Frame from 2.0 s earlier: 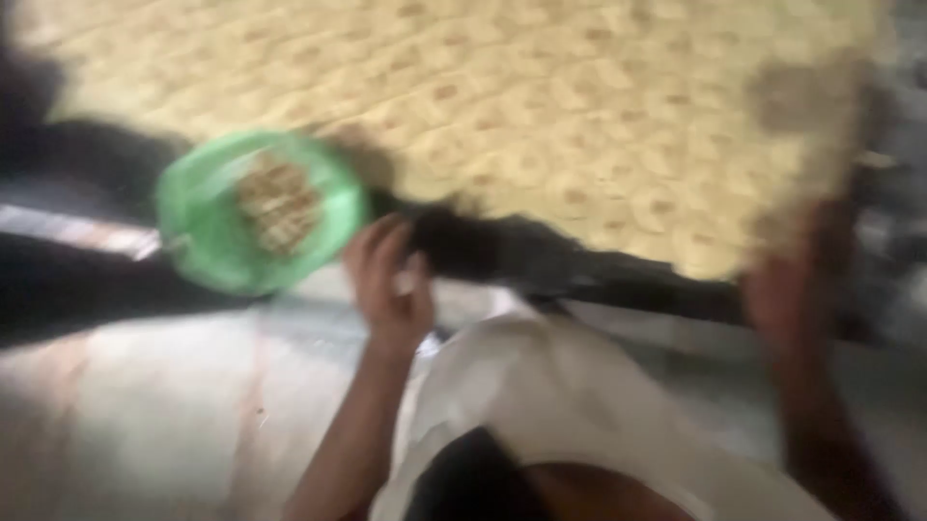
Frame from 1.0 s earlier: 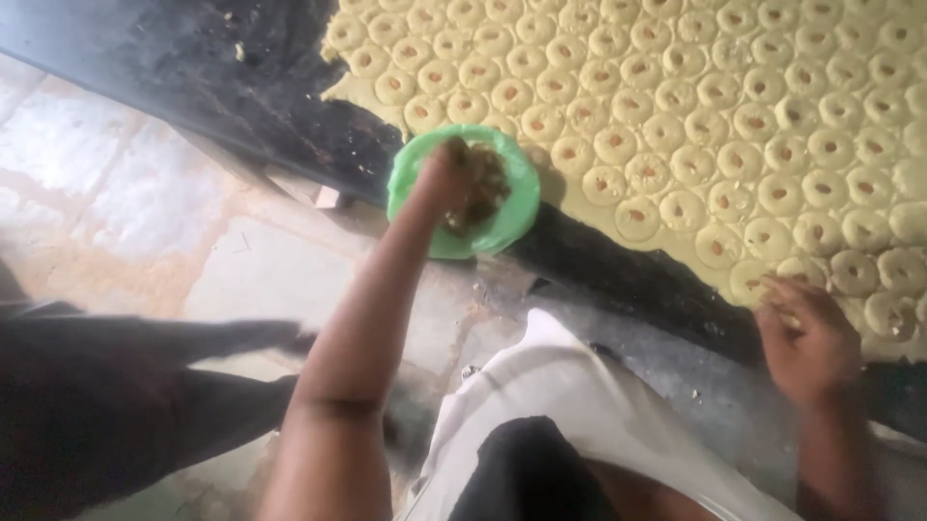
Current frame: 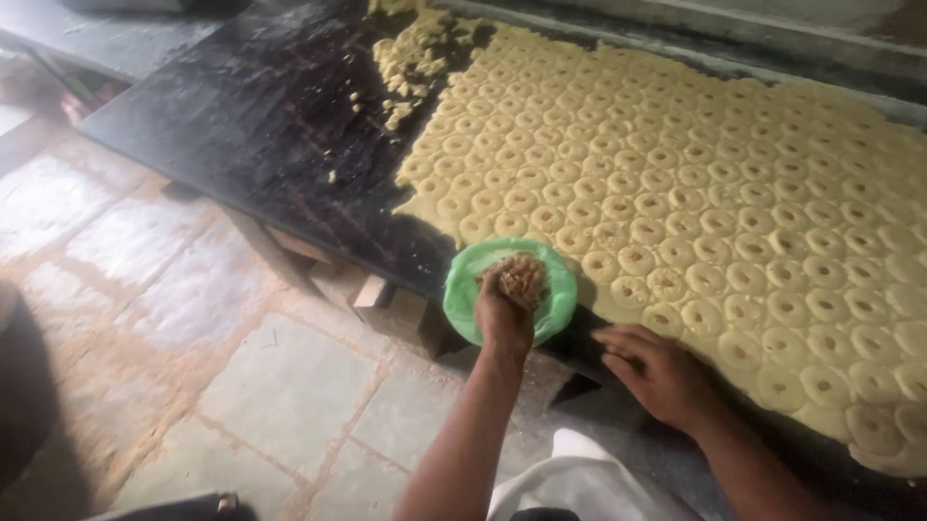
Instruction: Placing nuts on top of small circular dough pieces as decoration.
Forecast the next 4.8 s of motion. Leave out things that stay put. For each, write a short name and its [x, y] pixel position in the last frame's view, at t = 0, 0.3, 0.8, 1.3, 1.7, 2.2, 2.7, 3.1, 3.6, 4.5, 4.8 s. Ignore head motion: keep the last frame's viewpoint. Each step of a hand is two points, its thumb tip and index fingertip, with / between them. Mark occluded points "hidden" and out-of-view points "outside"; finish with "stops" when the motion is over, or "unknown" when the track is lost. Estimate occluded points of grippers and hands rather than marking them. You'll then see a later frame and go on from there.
handful of chopped nuts: [519, 281] [551, 295] [544, 283] [553, 308] [608, 345] [685, 392] [673, 397] [648, 400] [658, 402] [679, 398] [677, 400]
small brown nut piece: hidden hidden hidden hidden [868, 383] [887, 376] [913, 332] stops
left hand: [493, 269]/[512, 258] [529, 281]/[547, 271] [527, 272]/[545, 263] [530, 290]/[553, 287] [582, 319]/[612, 325] [655, 364]/[670, 366] [638, 368]/[671, 376] [624, 368]/[662, 377] [637, 374]/[666, 383] [648, 373]/[680, 377] [646, 372]/[682, 378]
right hand: [608, 358]/[599, 332] [573, 300]/[565, 280] [551, 298]/[549, 285] [658, 331]/[661, 332] [844, 393]/[844, 389] [858, 383]/[867, 379] [797, 399]/[799, 389] [691, 418]/[690, 402] [696, 417]/[700, 406] [886, 332]/[907, 328] [795, 366]/[803, 359]

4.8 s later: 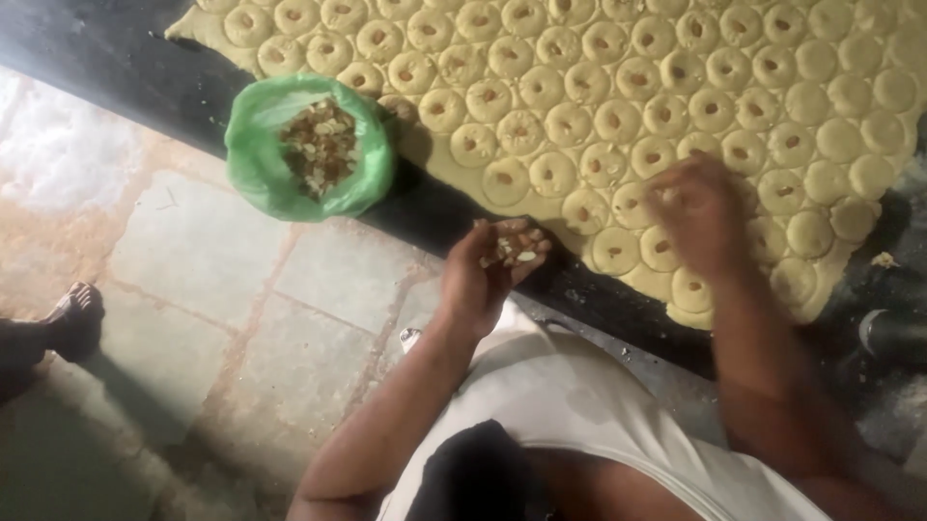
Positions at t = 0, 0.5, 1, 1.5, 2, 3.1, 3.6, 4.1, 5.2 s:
handful of chopped nuts: [513, 250] [488, 262] [513, 258] [531, 251] [535, 249] [474, 259] [485, 243] [523, 237] [524, 256]
left hand: [483, 223]/[522, 226] [471, 235]/[499, 243] [491, 233]/[511, 239] [513, 224]/[535, 234] [509, 226]/[538, 230] [458, 226]/[492, 239] [472, 214]/[505, 224] [493, 214]/[517, 223] [504, 226]/[524, 234]
right hand: [647, 201]/[657, 192] [504, 287]/[498, 271] [533, 278]/[528, 259] [773, 140]/[780, 135] [818, 110]/[840, 104] [490, 261]/[486, 240] [645, 182]/[649, 178] [842, 87]/[849, 89] [539, 256]/[527, 234]

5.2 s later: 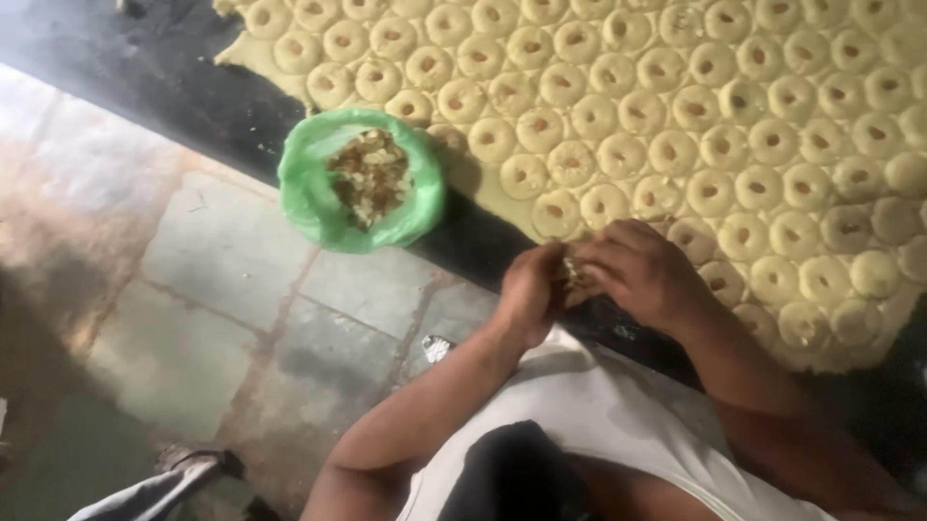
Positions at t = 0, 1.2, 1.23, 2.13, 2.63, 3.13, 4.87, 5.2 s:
handful of chopped nuts: [574, 272] [603, 244] [606, 243] [591, 273] [576, 259] [591, 247] [562, 282] [581, 256]
left hand: [552, 242]/[573, 251] [573, 214]/[593, 230] [575, 213]/[597, 227] [574, 239]/[609, 247] [553, 237]/[567, 252] [559, 225]/[592, 225] [529, 261]/[561, 260] [545, 236]/[581, 237]

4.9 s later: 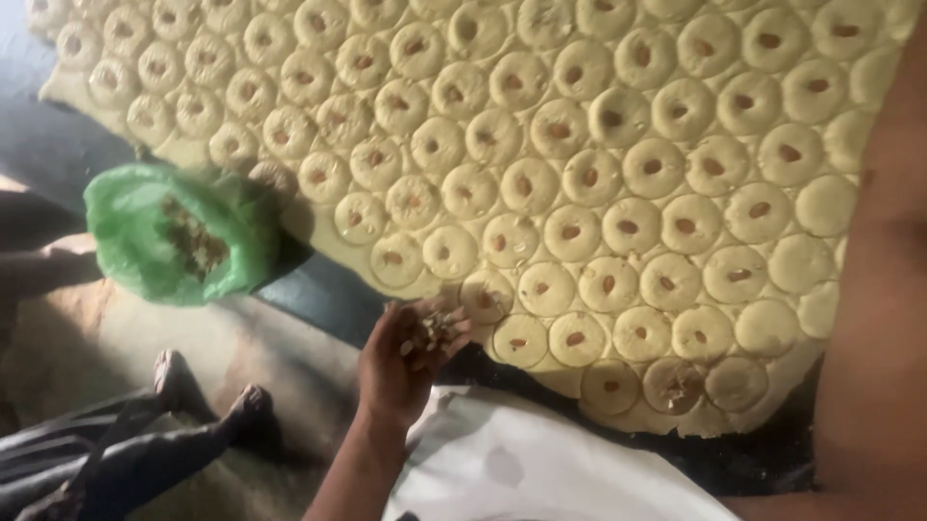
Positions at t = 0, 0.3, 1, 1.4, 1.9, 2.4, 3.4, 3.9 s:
handful of chopped nuts: [430, 331] [450, 307] [416, 302] [409, 314] [440, 314] [437, 315] [373, 305] [394, 310]
left hand: [397, 308]/[433, 308] [413, 284]/[453, 287] [393, 268]/[437, 279] [379, 280]/[431, 292] [395, 294]/[433, 289] [397, 288]/[433, 284] [347, 272]/[384, 281] [370, 274]/[403, 284]

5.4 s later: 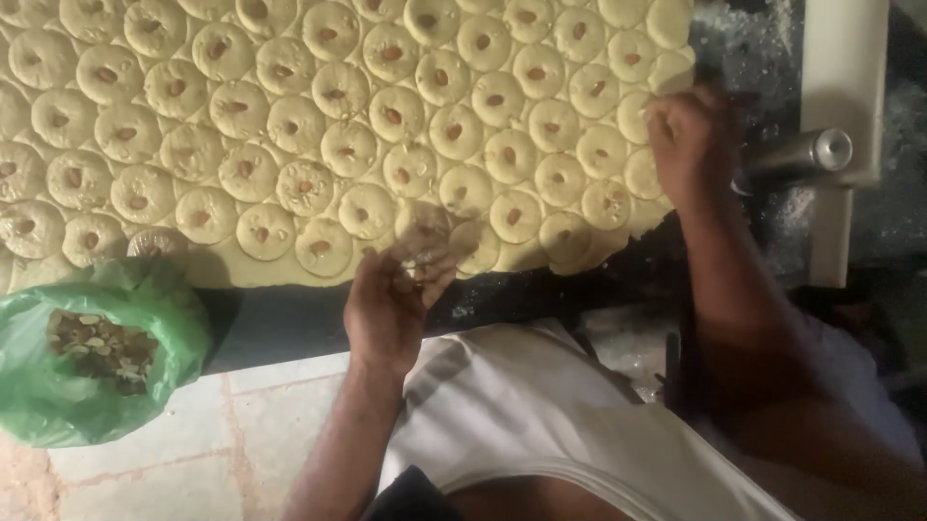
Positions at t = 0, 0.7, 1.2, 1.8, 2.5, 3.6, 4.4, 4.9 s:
handful of chopped nuts: [416, 269] [409, 302] [377, 328] [377, 330] [377, 334] [423, 298] [443, 278] [456, 266]
left hand: [369, 250]/[424, 234] [356, 281]/[413, 264] [329, 302]/[387, 289] [330, 299]/[390, 294] [331, 301]/[386, 298] [368, 274]/[430, 272] [412, 251]/[468, 246] [406, 246]/[464, 238]
right hand: [649, 122]/[652, 118] [446, 309]/[432, 294] [383, 345]/[374, 327] [388, 340]/[383, 327] [370, 354]/[352, 339] [670, 161]/[655, 157] [449, 301]/[445, 286] [633, 69]/[636, 75]

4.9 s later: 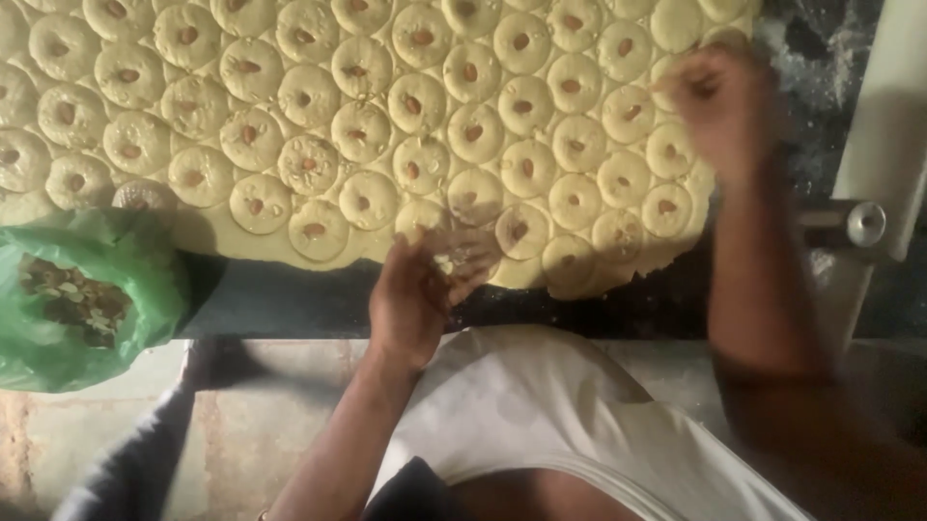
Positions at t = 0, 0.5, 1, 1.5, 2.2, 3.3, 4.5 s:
handful of chopped nuts: [450, 260] [466, 261] [461, 281] [424, 310] [444, 278] hidden [455, 289]
left hand: [402, 234]/[463, 232] [411, 238]/[468, 229] [404, 254]/[468, 243] [391, 272]/[443, 271] [406, 251]/[453, 247] [389, 268]/[452, 260] [396, 256]/[466, 249]
right hand: [671, 78]/[672, 84] [736, 91]/[749, 82] [499, 273]/[498, 259] [430, 331]/[420, 307] [688, 44]/[691, 36] [437, 319]/[421, 311] [775, 56]/[766, 34]

